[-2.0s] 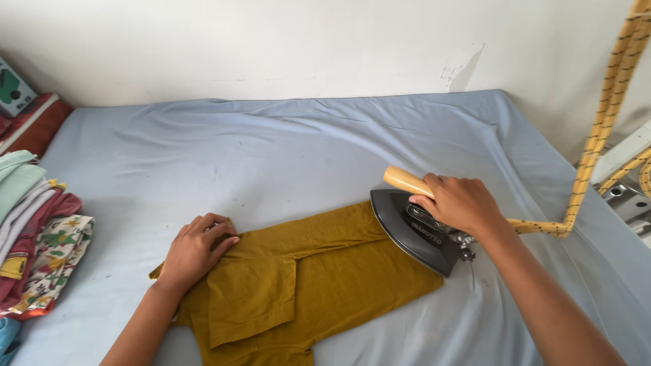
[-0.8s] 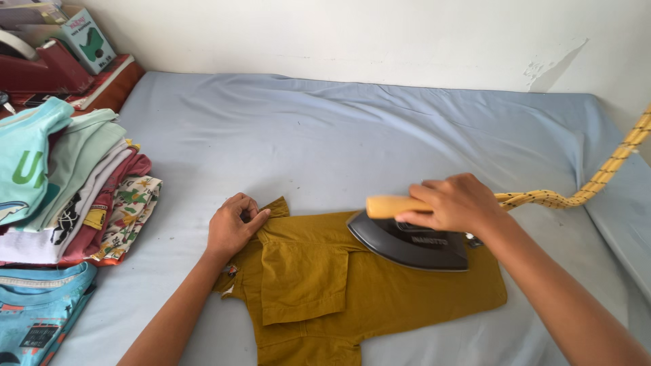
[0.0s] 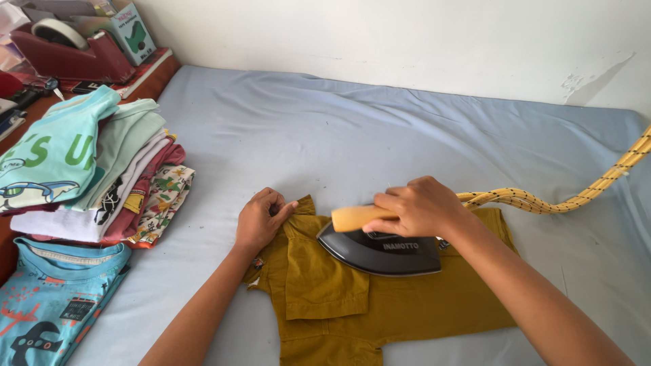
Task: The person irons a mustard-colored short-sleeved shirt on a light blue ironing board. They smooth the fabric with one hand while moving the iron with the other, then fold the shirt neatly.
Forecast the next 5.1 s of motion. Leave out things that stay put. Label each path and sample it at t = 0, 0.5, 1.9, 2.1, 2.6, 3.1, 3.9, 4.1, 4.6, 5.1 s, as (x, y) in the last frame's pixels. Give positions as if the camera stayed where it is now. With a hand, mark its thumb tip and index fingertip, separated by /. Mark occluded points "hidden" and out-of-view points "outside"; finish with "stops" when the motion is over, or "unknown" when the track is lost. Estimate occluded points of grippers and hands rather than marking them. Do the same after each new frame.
mustard short-sleeved shirt: (376, 287) (381, 285) (371, 275) (376, 275) (383, 280) (378, 278) (378, 277) (374, 273) (375, 264) (369, 250)
black iron with wooden handle: (384, 245) (348, 237) (525, 269) (567, 267) (596, 263) stops
left hand: (294, 204)/(279, 213) (279, 192)/(281, 207) (293, 216)/(283, 216) (297, 221)/(292, 218) outside/(307, 343) (274, 297)/(300, 279) (328, 300)/(317, 266) outside/(357, 311) (318, 339)/(329, 317) (288, 227)/(288, 196)
right hand: (366, 228)/(391, 209) (324, 216)/(351, 199) (526, 225)/(561, 237) (568, 220)/(606, 242) (464, 342)/(464, 307) (351, 282)/(355, 275) (403, 311)/(398, 276) (473, 340)/(461, 304) (527, 294)/(531, 288) (481, 227)/(489, 205)

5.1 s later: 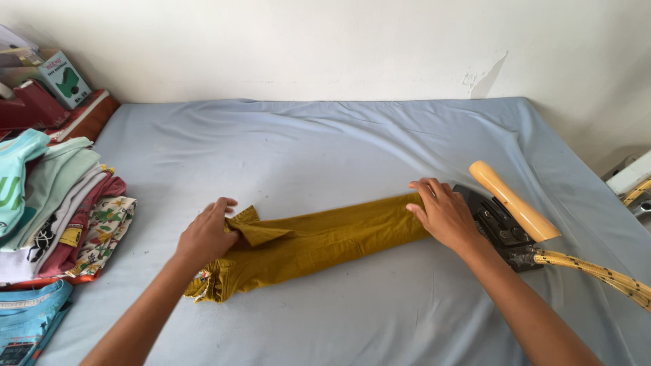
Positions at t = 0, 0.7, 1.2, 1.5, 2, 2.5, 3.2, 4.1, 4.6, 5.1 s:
black iron with wooden handle: (500, 222) (498, 225) (452, 253) (440, 234) (409, 239) (369, 246) (327, 248) (288, 235) (278, 248) (293, 259)
left hand: (235, 233)/(233, 204) (397, 262)/(398, 230) (305, 219)/(285, 186) (251, 229)/(221, 203) (230, 213)/(224, 215) (225, 211)/(222, 212) (227, 210)/(213, 202) (224, 210)/(214, 204) stops
right hand: (410, 207)/(413, 187) (512, 212)/(536, 210) (451, 237)/(460, 222) (441, 217)/(460, 206) (409, 228)/(434, 215) (368, 239)/(383, 222) (320, 230)/(347, 221) (277, 202)/(307, 206) (267, 220)/(295, 218) (277, 229)/(308, 224)

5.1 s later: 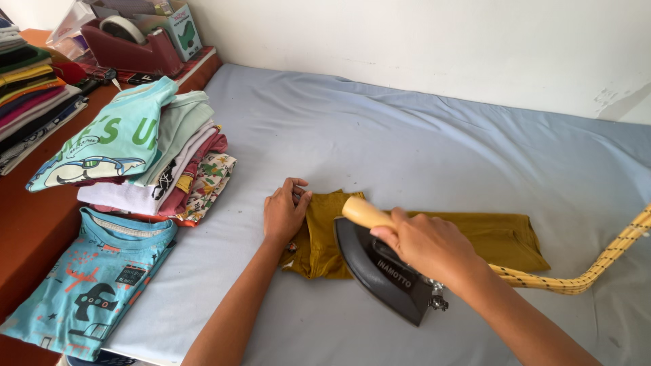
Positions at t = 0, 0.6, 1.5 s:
black iron with wooden handle: (387, 262) (492, 288) (625, 360)
right hand: (375, 228)/(402, 229) (494, 247)/(525, 260) (632, 317)/outside

